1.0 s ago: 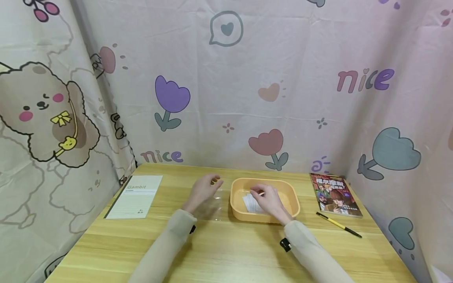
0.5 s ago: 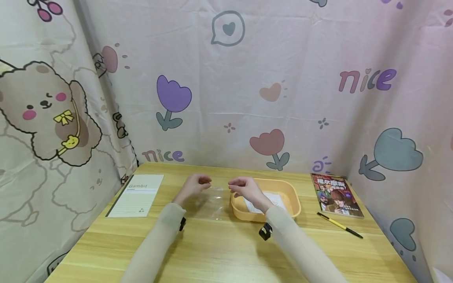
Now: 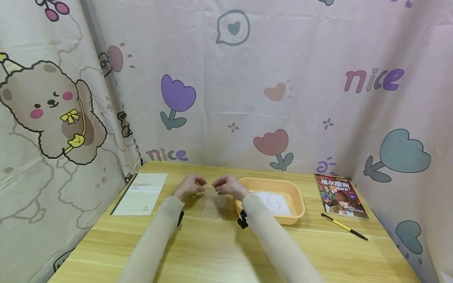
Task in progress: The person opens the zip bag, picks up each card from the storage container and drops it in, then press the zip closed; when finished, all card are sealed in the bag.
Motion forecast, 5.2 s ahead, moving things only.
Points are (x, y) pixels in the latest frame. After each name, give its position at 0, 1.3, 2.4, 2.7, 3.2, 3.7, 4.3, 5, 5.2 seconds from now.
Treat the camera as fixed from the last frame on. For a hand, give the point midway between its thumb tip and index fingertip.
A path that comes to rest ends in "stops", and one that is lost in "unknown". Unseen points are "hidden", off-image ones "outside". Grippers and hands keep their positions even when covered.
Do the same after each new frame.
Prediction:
clear plastic zip bag: (214, 204) (204, 205) (214, 192) (219, 190) (221, 192) (228, 189) (232, 187) stops
left hand: (200, 189) (198, 195) (205, 179) (209, 176) (218, 180) (223, 177) (228, 179) (233, 182) (233, 181)
right hand: (209, 190) (209, 197) (215, 185) (219, 188) (224, 191) (227, 192) (229, 191) (228, 188) (230, 186)

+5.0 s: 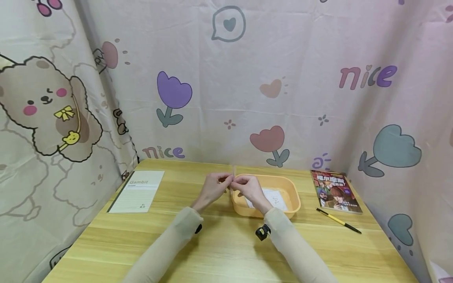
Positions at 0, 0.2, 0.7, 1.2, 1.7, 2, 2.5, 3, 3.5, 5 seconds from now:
clear plastic zip bag: (231, 182) (231, 182) (231, 183) (232, 183) (233, 183) (232, 182) (231, 182) (232, 181) (232, 181) (225, 192)
left hand: (230, 179) (229, 177) (229, 180) (225, 180) (227, 183) (224, 180) (224, 177) (224, 180) (223, 178) (220, 181)
right hand: (225, 185) (227, 182) (227, 180) (233, 179) (231, 175) (235, 175) (229, 179) (232, 178) (233, 180) (228, 185)

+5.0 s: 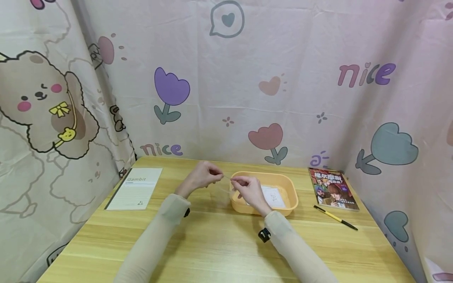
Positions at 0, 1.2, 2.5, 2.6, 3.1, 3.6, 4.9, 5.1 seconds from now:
right hand: (226, 183) (230, 186) (245, 180) (248, 178) (257, 182) (263, 192) (263, 199) (263, 197)

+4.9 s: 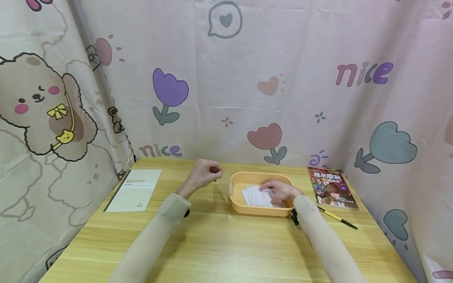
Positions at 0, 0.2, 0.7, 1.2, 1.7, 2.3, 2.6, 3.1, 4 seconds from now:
white card with a drawing: (271, 198) (272, 197) (275, 197) (277, 194) (272, 190) (261, 188) (255, 188) (252, 184) (246, 174)
right hand: (263, 199) (263, 197) (265, 189) (267, 183) (268, 178) (261, 177) (258, 179) (259, 176) (255, 170)

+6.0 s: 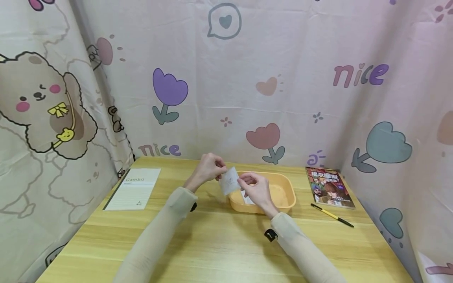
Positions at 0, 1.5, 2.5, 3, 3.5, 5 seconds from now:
white card with a drawing: (229, 181) (221, 188) stops
right hand: (234, 181) (229, 183) (248, 178) (255, 183) (258, 192) (258, 195)

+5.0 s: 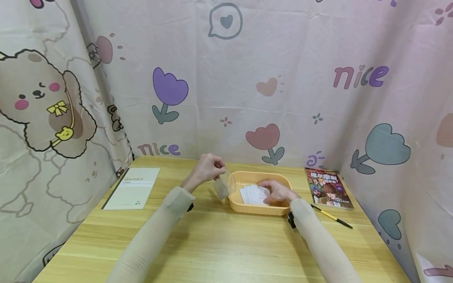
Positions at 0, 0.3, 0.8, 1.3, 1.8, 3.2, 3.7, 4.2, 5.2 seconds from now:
white card with a drawing: (261, 196) (261, 195) (261, 193) (260, 192) (257, 181) (241, 172) (238, 175) (233, 179) (228, 181)
right hand: (257, 195) (257, 196) (257, 192) (256, 183) (258, 173) (245, 173) (242, 175) (236, 177) (230, 180)

